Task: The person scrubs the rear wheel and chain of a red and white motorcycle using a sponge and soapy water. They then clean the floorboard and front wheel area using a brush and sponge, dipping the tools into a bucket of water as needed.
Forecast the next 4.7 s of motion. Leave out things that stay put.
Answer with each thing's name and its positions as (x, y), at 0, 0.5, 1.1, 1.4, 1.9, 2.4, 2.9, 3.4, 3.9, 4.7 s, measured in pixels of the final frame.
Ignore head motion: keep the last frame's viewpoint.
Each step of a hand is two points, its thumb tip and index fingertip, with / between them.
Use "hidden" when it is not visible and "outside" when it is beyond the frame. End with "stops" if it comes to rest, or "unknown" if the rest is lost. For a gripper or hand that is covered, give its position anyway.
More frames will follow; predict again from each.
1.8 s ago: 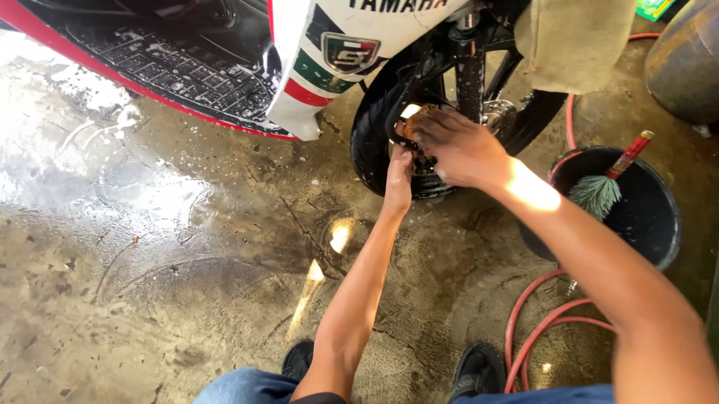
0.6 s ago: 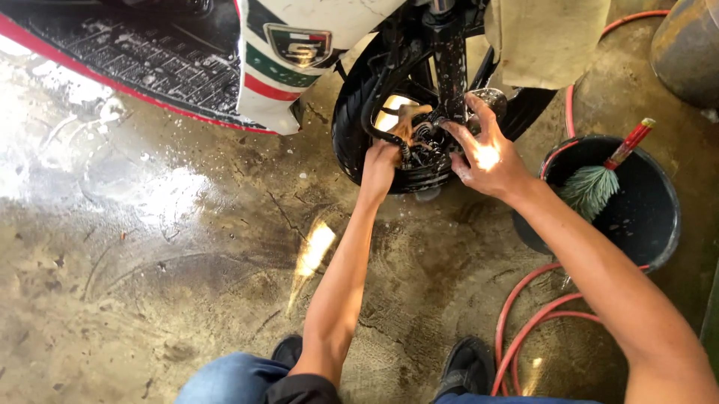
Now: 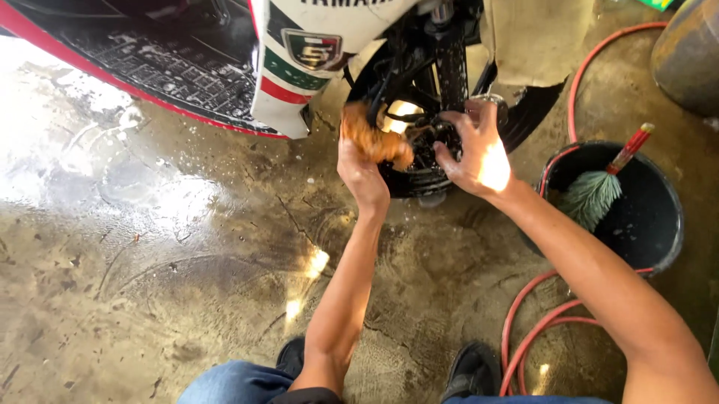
orange sponge cloth: (376, 137) (384, 114) (396, 128) (403, 120) (400, 67) (443, 46) (413, 77) (434, 105) (452, 67) (422, 63)
left hand: (354, 139)/(358, 116) (388, 131)/(387, 128) (395, 131)/(388, 111) (377, 125)/(362, 99) (383, 103)/(384, 97) (372, 106)/(388, 122) (404, 131)/(403, 99) (412, 106)/(406, 105) (443, 85)/(431, 81) (407, 91)/(380, 88)
right hand: (437, 141)/(442, 116) (401, 131)/(398, 109) (405, 137)/(400, 128) (414, 115)/(411, 99) (409, 72)/(409, 60) (444, 71)/(441, 56) (408, 77)/(415, 70) (444, 127)/(461, 102) (447, 95)/(459, 71) (420, 93)/(446, 51)

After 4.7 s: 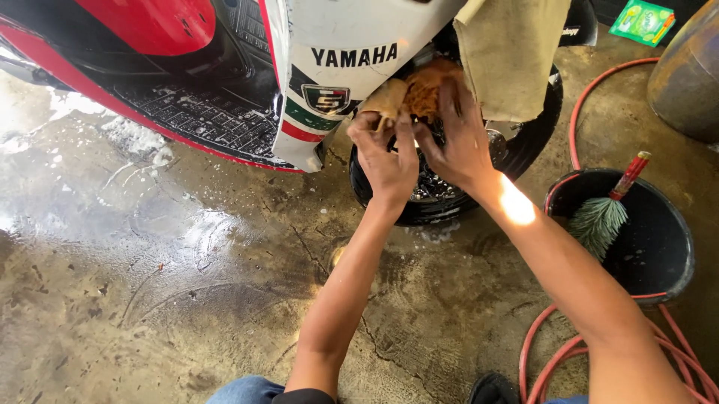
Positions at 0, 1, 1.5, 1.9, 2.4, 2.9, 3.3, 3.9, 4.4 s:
orange sponge cloth: (416, 92) (436, 110) (459, 170) (506, 215) (556, 236) stops
small wooden-handled paintbrush: hidden hidden hidden hidden hidden hidden hidden (567, 216) (496, 173)
left hand: (405, 116)/(382, 114) (430, 128)/(414, 103) (440, 178)/(435, 150) (460, 216)/(460, 194) (524, 255)/(522, 234) (523, 263)/(521, 243) (525, 262)/(524, 239) (529, 261)/(526, 231) (434, 184)/(439, 176)
right hand: (418, 117)/(440, 80) (433, 123)/(444, 108) (453, 180)/(457, 167) (506, 201)/(509, 189) (553, 223)/(555, 221) (542, 273)/(539, 249) (532, 276)/(529, 256) (559, 221)/(561, 219) (499, 181)/(516, 167)

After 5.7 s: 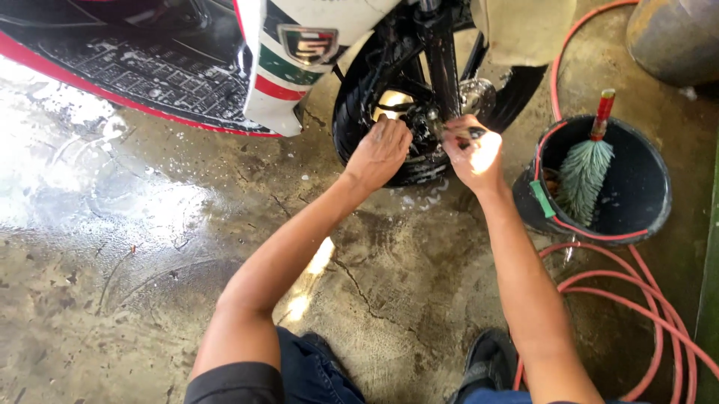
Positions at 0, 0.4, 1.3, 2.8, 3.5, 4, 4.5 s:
small wooden-handled paintbrush: (458, 134) (448, 130) (455, 140) (398, 153) (377, 141) (363, 127) (353, 117)
left hand: (405, 142)/(398, 125) (406, 143)/(396, 126) (401, 150)/(391, 127) (366, 152)/(367, 120) (345, 119)/(345, 134) stops
right hand: (445, 135)/(444, 141) (439, 137)/(438, 139) (438, 140)/(438, 134) (388, 156)/(386, 152) (376, 145)/(371, 142) (363, 128)/(360, 124) (363, 123)/(364, 122)

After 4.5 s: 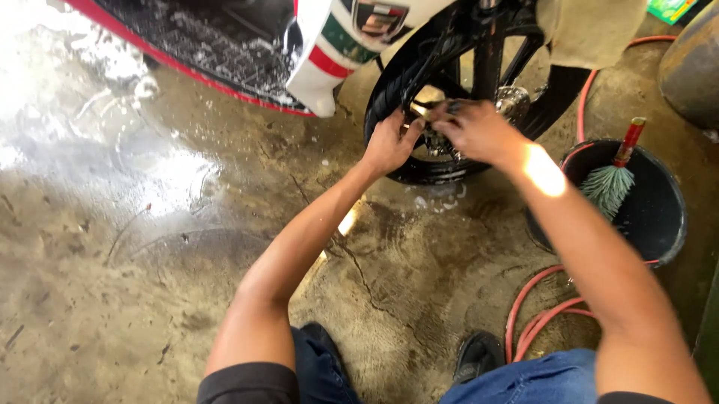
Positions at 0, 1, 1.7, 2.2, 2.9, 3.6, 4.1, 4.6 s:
small wooden-handled paintbrush: (434, 111) (438, 119) (463, 125) (458, 127) (502, 118) (501, 123) (484, 124) (479, 132)
left hand: (421, 116)/(414, 124) (420, 115)/(416, 127) (417, 113)/(414, 120) (413, 110)/(410, 119) (423, 113)/(416, 119) (425, 112)/(425, 113) stops
right hand: (443, 119)/(442, 118) (438, 124)/(439, 120) (455, 131)/(452, 125) (454, 135)/(449, 127) (480, 125)/(478, 118) (486, 117)/(485, 112) (469, 120)/(469, 112) (466, 128)/(463, 132)

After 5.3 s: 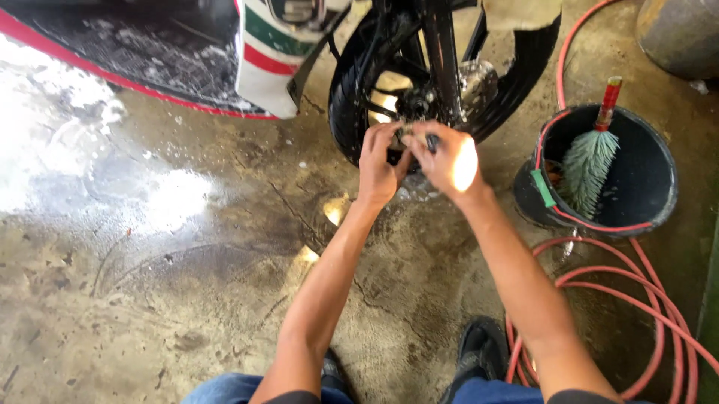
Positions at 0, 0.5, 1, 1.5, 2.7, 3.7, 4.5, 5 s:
small wooden-handled paintbrush: (416, 137) (364, 142) (348, 132) (350, 137) (361, 156) (362, 140) (369, 154) (375, 138)
left hand: (411, 148)/(399, 124) (376, 144)/(368, 138) (370, 130)/(368, 129) (375, 133)/(370, 123) (376, 152)/(372, 143) (384, 136)/(386, 138) (389, 147)/(389, 142) (389, 139)/(389, 135)
right hand: (406, 141)/(409, 133) (441, 108)/(461, 58) (438, 106)/(459, 76) (436, 105)/(456, 74) (438, 106)/(452, 74) (439, 110)/(457, 76) (459, 104)/(457, 70) (450, 109)/(467, 70)

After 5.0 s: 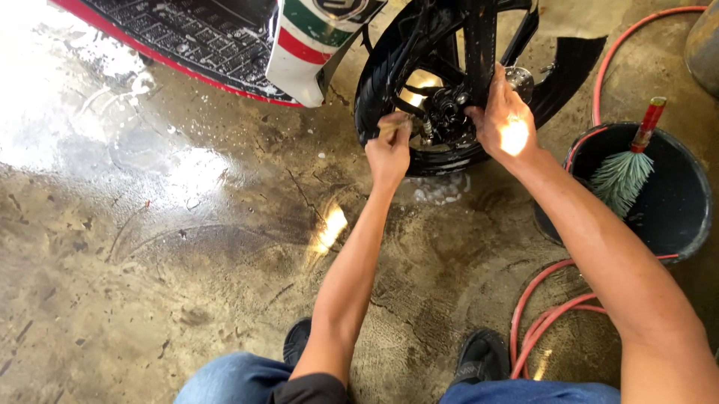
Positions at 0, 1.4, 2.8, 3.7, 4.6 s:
small wooden-handled paintbrush: (392, 127) (416, 92) (436, 142) (435, 143) (441, 138)
left hand: (406, 129)/(407, 125) (439, 108)/(441, 93) (405, 103)/(399, 100) (401, 105)/(397, 89) (383, 60)/(392, 70)
right hand: (473, 106)/(496, 66) (475, 106)/(496, 64) (434, 141)/(435, 138) (427, 141)/(426, 127) (424, 137)/(423, 126)

